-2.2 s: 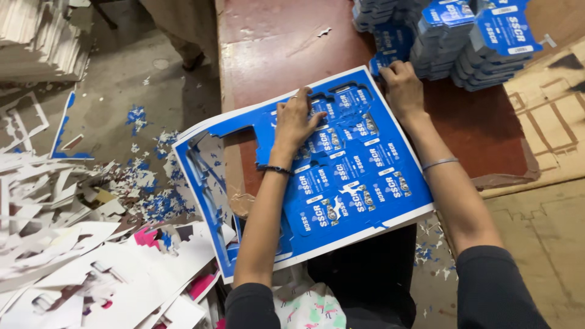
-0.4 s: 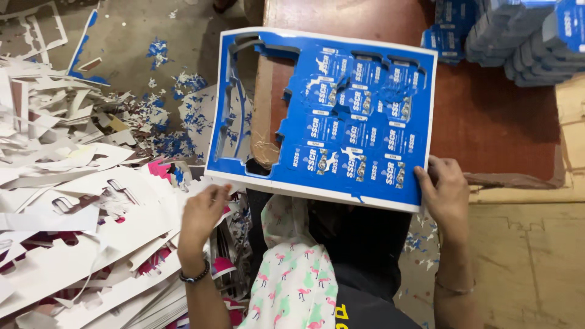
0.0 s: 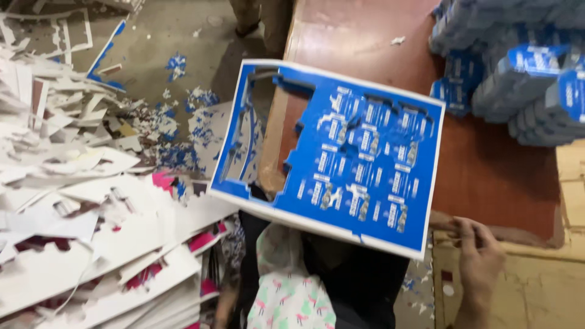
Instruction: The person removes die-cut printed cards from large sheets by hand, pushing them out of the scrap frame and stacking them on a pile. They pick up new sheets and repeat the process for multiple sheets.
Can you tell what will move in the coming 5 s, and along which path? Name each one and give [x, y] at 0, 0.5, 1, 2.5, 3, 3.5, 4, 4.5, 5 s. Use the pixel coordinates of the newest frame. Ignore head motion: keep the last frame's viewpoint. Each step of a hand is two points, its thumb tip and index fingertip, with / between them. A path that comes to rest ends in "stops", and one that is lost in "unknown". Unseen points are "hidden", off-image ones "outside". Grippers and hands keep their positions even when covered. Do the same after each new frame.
stack of blue die-cut printed sheets: [331, 155] [331, 155] [331, 155] [339, 161] [336, 160] [336, 169] [339, 164] stops
bundle of blue SSCR cards: hidden hidden hidden [337, 130] [337, 123] [334, 129] [352, 121] [303, 119] [304, 116]
left hand: [265, 269]/[263, 286] [262, 209]/[265, 223] [251, 214]/[256, 226] [317, 104]/[312, 105] [324, 85]/[323, 109] [319, 90]/[314, 112] [347, 130]/[340, 116] [300, 119]/[302, 112] [310, 117]/[308, 110]
right hand: [464, 221]/[458, 216] [453, 159]/[455, 164] [455, 158]/[458, 161] [353, 110]/[351, 106] [347, 106]/[344, 102] [342, 130]/[337, 125] [352, 131]/[353, 115] [334, 156]/[338, 150] [327, 156]/[335, 141]

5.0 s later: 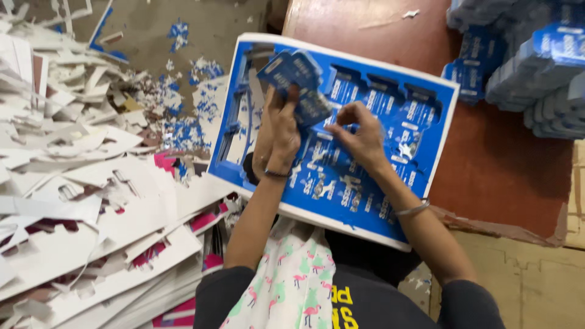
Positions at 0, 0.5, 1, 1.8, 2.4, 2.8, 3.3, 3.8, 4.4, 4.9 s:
bundle of blue SSCR cards: [297, 89] [330, 109] [353, 143] [341, 70] [348, 93] [357, 102] [358, 115] [308, 79] [333, 71] [379, 69]
left hand: [303, 90]/[302, 82] [322, 111]/[324, 101] [350, 147]/[353, 129] [369, 86]/[373, 65] [360, 84]/[356, 79] [358, 80]/[359, 80] [359, 89]/[366, 101] [295, 54]/[301, 62] [342, 75]/[332, 66] [377, 96]/[371, 84]
right hand: [320, 133]/[329, 118] [315, 125]/[320, 116] [321, 121]/[315, 115] [316, 118]/[313, 116] [368, 92]/[369, 84] [377, 92]/[372, 92] [367, 103]/[376, 115] [355, 117]/[354, 102] [364, 97]/[357, 87] [407, 99]/[398, 92]

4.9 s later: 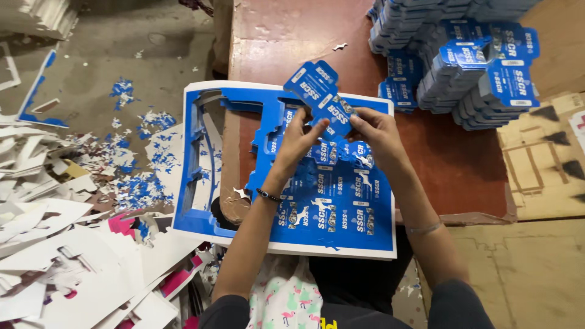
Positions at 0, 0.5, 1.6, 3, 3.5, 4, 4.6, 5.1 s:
bundle of blue SSCR cards: [322, 98] [361, 142] [398, 74] [346, 37] [328, 51] [360, 55] [333, 57] [341, 56]
small stack of blue SSCR cards: [400, 80] [400, 80] [400, 80] [400, 80] [376, 83] hidden hidden hidden
left hand: [325, 120]/[318, 111] [336, 139]/[340, 118] [391, 71]/[378, 74] [352, 50]/[352, 44] [326, 58]/[328, 53] [342, 65]/[336, 49] [332, 63]/[320, 43] [314, 72]/[314, 53]
right hand: [351, 119]/[342, 115] [383, 136]/[381, 117] [405, 104]/[412, 94] [391, 104]/[407, 93] [378, 81]/[392, 74] [377, 40]/[370, 30] [342, 65]/[344, 34] [337, 70]/[336, 60]

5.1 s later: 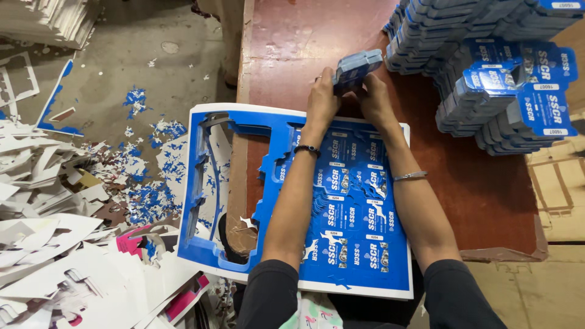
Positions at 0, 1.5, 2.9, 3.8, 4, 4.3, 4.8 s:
stack of blue die-cut printed sheets: [297, 199] [297, 199] [297, 199] [297, 199] [307, 198] [305, 195] [312, 194]
bundle of blue SSCR cards: [356, 71] [332, 76] [378, 62] stops
left hand: [329, 93]/[330, 75] [327, 80]/[292, 64] [326, 68]/[316, 64] [274, 194]/[266, 186] [277, 193]/[267, 182] [276, 187]/[266, 179] [279, 169]/[282, 179]
right hand: [353, 90]/[352, 80] [364, 88]/[351, 66] [343, 112]/[338, 104] [301, 192]/[308, 187] [293, 187]/[309, 188] [293, 190]/[307, 191] [284, 222]/[312, 216]

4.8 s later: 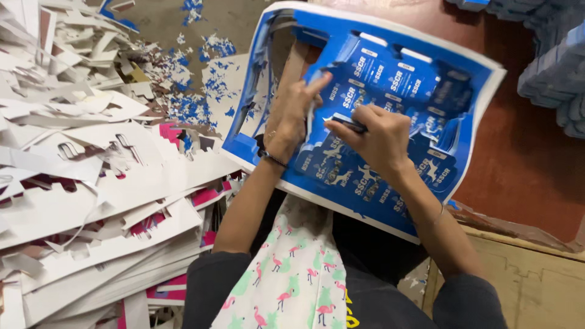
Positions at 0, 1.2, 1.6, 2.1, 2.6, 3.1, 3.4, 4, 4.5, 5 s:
bundle of blue SSCR cards: [471, 4] [471, 4] [471, 4] [471, 4] [471, 4] [471, 4] [471, 4] [471, 4] outside outside
second bundle of blue SSCR cards: [340, 133] [382, 135] [357, 175] [340, 142] [347, 132] [353, 89] [417, 63] [396, 50] outside hidden
left hand: [333, 76]/[330, 93] [385, 156]/[369, 152] [377, 167]/[380, 141] [362, 125]/[365, 117] [358, 131]/[359, 121] [354, 69]/[357, 63] [441, 51]/[435, 50] [417, 38]/[408, 36] [431, 49]/[404, 34] [432, 57]/[408, 40]
right hand: [328, 128]/[358, 130] [391, 156]/[406, 114] [392, 149]/[397, 134] [396, 132]/[402, 130] [375, 126]/[380, 127] [408, 112]/[406, 81] [421, 94]/[426, 73] [416, 80]/[416, 69] outside outside

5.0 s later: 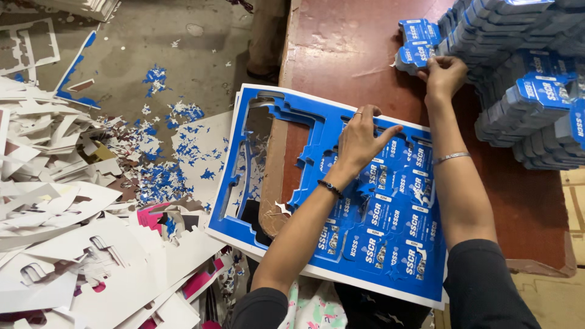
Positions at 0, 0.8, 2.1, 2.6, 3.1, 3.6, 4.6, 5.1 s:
bundle of blue SSCR cards: [418, 44] [419, 35] [419, 40] [387, 60] [382, 66] [382, 53] [381, 60] [384, 61]
left hand: [401, 128]/[377, 113] [401, 134]/[379, 119] [395, 129]/[382, 119] [388, 117]/[379, 110] [381, 68]/[365, 63] [382, 62]/[378, 54] [388, 58]/[381, 46] [393, 61]/[380, 48]
right hand: [430, 57]/[433, 59] [395, 62]/[398, 42] [403, 70]/[397, 47] [374, 93]/[377, 73] [408, 70]/[402, 77] [396, 64]/[399, 54] [407, 55]/[407, 55] [404, 64]/[406, 57]

